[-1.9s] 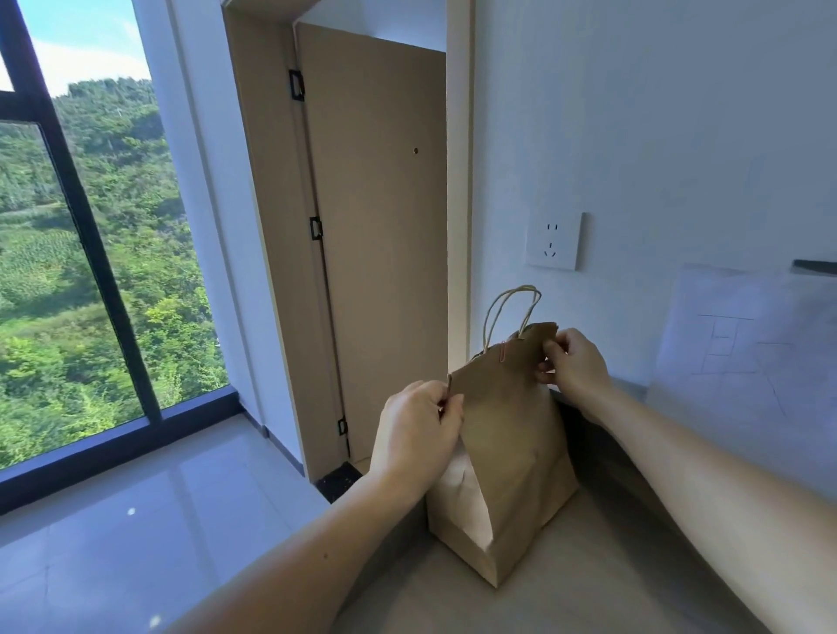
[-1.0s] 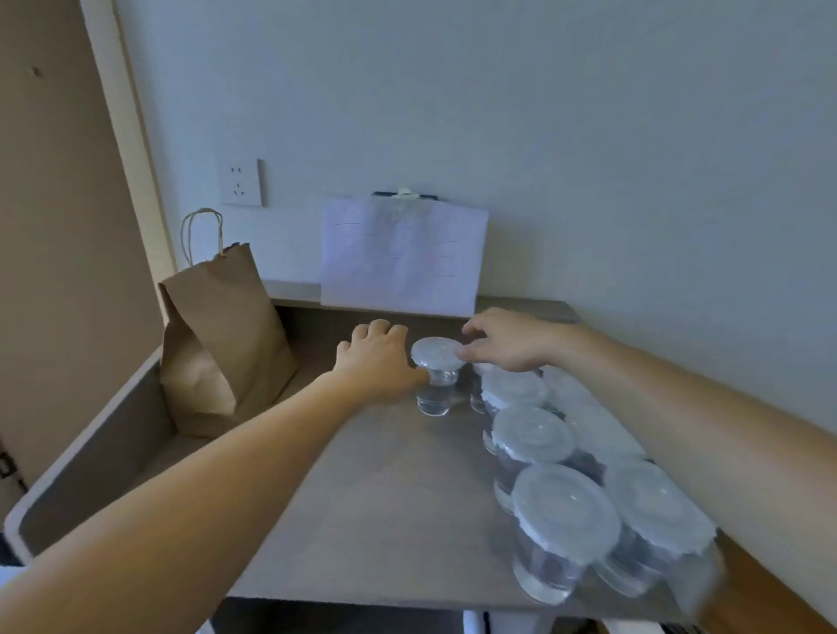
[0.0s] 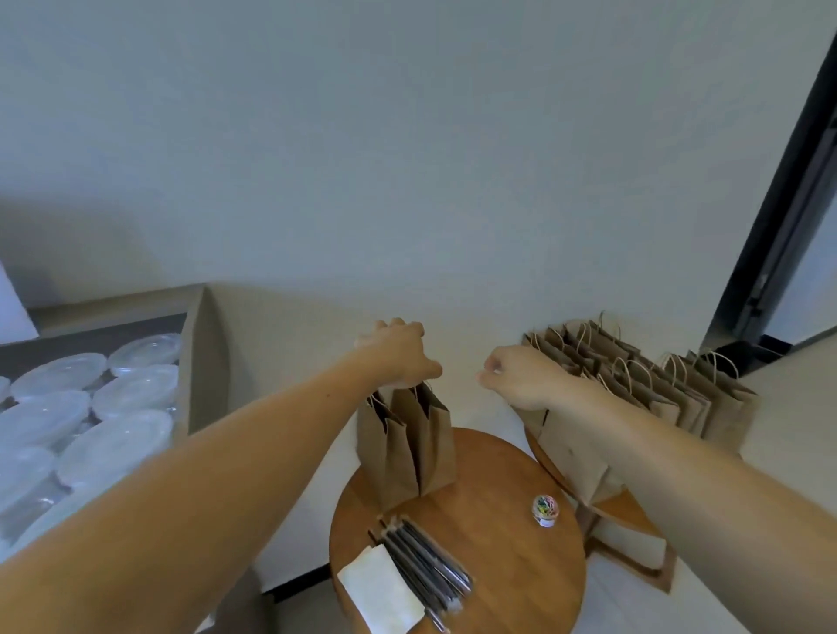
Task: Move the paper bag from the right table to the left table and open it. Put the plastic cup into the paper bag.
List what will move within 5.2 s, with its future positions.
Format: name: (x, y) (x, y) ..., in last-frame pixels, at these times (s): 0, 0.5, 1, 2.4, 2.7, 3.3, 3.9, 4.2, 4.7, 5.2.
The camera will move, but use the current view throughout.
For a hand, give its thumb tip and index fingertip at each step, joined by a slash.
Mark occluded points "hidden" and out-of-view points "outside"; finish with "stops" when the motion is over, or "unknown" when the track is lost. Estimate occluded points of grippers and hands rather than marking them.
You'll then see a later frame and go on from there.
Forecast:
brown paper bag: (428, 438) (428, 438) (433, 410) (518, 485) (526, 492) (520, 456) stops
left hand: (434, 365)/(416, 330) (441, 381)/(426, 366) (427, 400)/(407, 395) (477, 507)/(473, 521) (507, 509)/(491, 509) (439, 415)/(411, 396) (76, 373)/(14, 340) outside outside outside
right hand: (480, 369)/(494, 376) (468, 370)/(483, 382) (436, 394)/(448, 402) (544, 476)/(545, 477) (534, 490)/(533, 488) (471, 400)/(453, 380) (169, 355)/(153, 332) outside outside outside

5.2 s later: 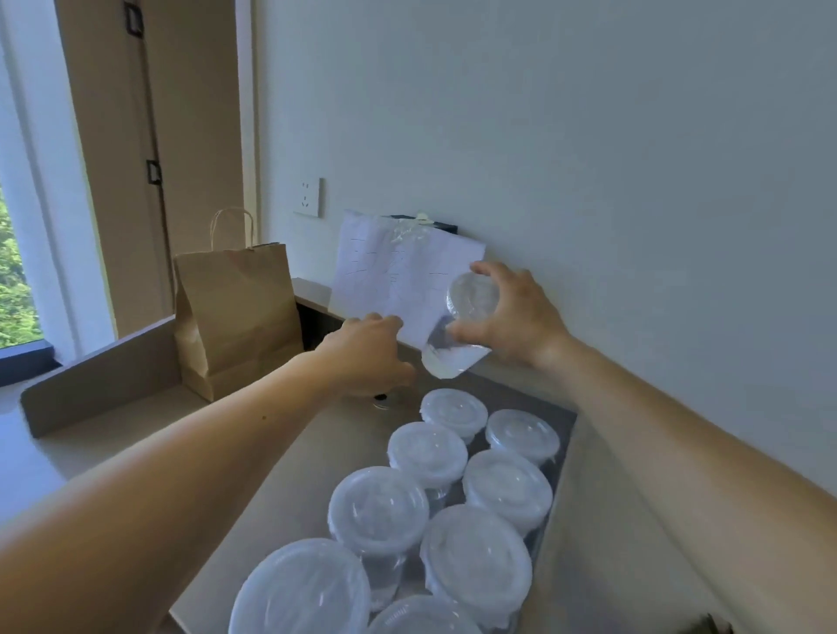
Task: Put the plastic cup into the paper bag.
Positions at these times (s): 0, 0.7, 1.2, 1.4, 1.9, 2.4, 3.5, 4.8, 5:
clear lidded plastic cup: (460, 324) outside outside outside outside outside hidden hidden hidden
left hand: (411, 367)/(398, 325) outside outside outside outside outside outside outside outside
right hand: (446, 328)/(470, 265) outside outside outside outside outside outside outside outside

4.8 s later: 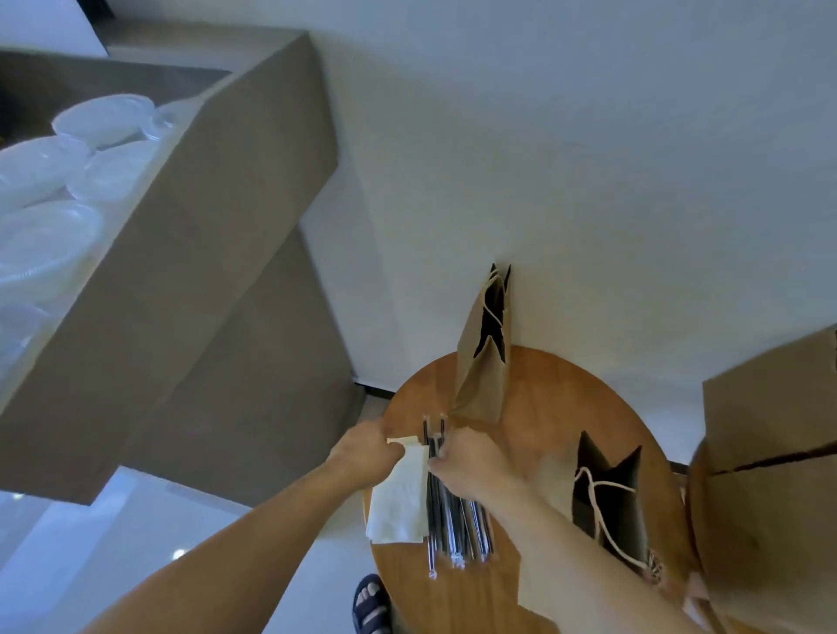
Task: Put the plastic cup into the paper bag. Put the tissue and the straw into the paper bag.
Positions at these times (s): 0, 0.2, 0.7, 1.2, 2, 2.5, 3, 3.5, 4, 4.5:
brown paper bag: (591, 523) (591, 523) (591, 523) (591, 523) (591, 523) (591, 523) (591, 523) (591, 523) (583, 553) (598, 548)
white tissue: (399, 494) (399, 494) (395, 489) (393, 481) (405, 477) (432, 433) (496, 401) (636, 399) (598, 414) (588, 531)
wrapped black straw: hidden hidden hidden hidden (470, 491) (447, 428) (496, 388) (626, 387) (599, 413) (587, 494)
left hand: (395, 445)/(395, 441) (380, 446)/(375, 437) (368, 467)/(365, 462) (382, 460)/(373, 454) (401, 458)/(402, 458) (425, 429)/(430, 416) (500, 381)/(504, 377) (614, 387)/(608, 356) (596, 549)/(570, 551) (546, 516)/(546, 537)
right hand: (438, 459)/(449, 469) (421, 474)/(432, 477) (420, 477)/(426, 486) (410, 480)/(410, 470) (477, 498)/(474, 501) (445, 451)/(449, 442) (492, 410)/(510, 398) (618, 385)/(625, 381) (599, 422)/(603, 403) (598, 535)/(592, 517)

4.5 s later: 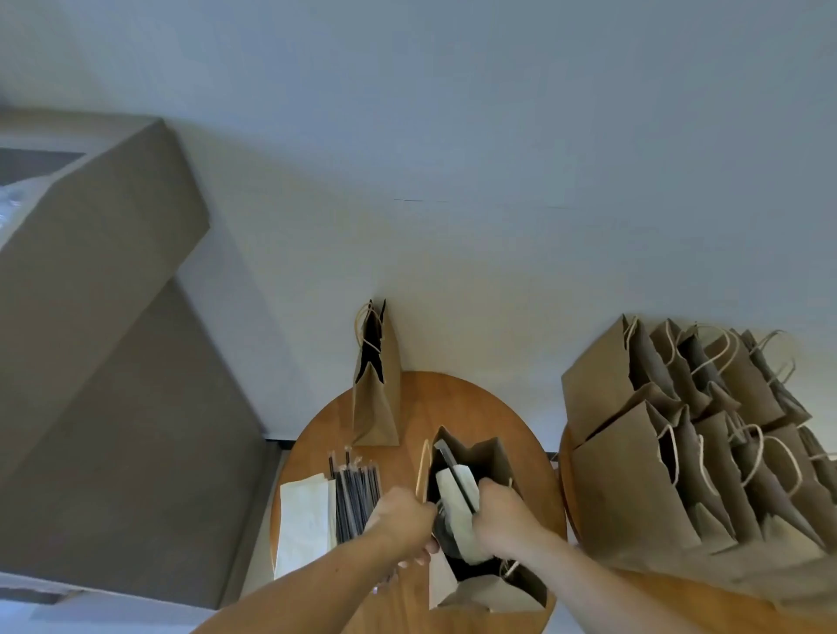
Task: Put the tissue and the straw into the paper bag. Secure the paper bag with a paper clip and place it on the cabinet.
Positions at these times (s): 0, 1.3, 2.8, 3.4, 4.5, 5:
brown paper bag: (481, 529) (470, 524) (464, 489) (468, 496) (470, 494) (454, 499)
left hand: (424, 507)/(426, 525) (474, 537)/(459, 519) (454, 457)/(449, 473) (448, 465)/(448, 481) (453, 463)/(451, 476) (451, 459)/(446, 476)
right hand: (471, 514)/(467, 500) (515, 428)/(521, 441) (505, 447)/(502, 437) (535, 541)/(536, 555) (525, 535)/(527, 538) (479, 489)/(475, 472)

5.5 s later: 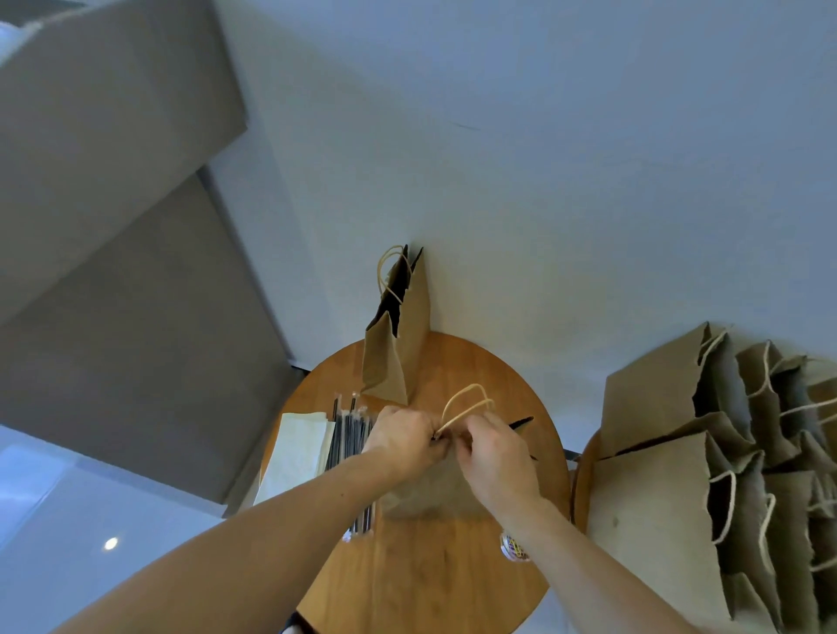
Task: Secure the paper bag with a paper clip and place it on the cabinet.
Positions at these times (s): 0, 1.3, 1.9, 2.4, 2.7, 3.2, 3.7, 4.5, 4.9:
brown paper bag: (442, 477) (448, 475) (450, 471) (443, 453) (387, 451) (3, 585) outside outside outside
yellow paper clip: hidden hidden (455, 442) (443, 416) (370, 406) outside hidden hidden outside
left hand: (447, 432)/(438, 450) (446, 438)/(429, 455) (388, 454)/(401, 443) (368, 433)/(369, 442) (278, 438)/(290, 436) outside unknown
right hand: (455, 436)/(454, 435) (455, 437)/(458, 438) (503, 461)/(508, 415) (504, 430)/(508, 432) (447, 415)/(452, 417) outside/(4, 521) unknown

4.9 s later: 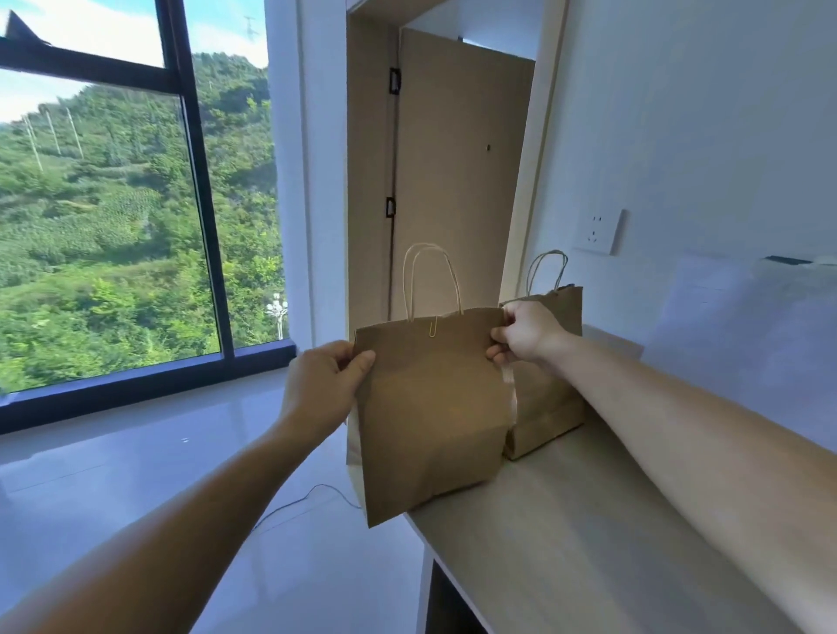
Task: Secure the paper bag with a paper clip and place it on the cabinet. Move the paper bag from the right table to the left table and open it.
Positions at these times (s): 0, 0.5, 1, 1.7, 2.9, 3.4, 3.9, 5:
brown paper bag: (429, 412) (450, 402) (453, 396) (453, 396) hidden hidden hidden hidden
yellow paper clip: (433, 327) (450, 315) (443, 315) hidden hidden hidden hidden hidden
left hand: (369, 350)/(371, 370) (395, 340)/(393, 362) (404, 361)/(406, 298) outside unknown
right hand: (500, 334)/(491, 333) (513, 317)/(500, 314) (500, 327)/(511, 296) outside unknown

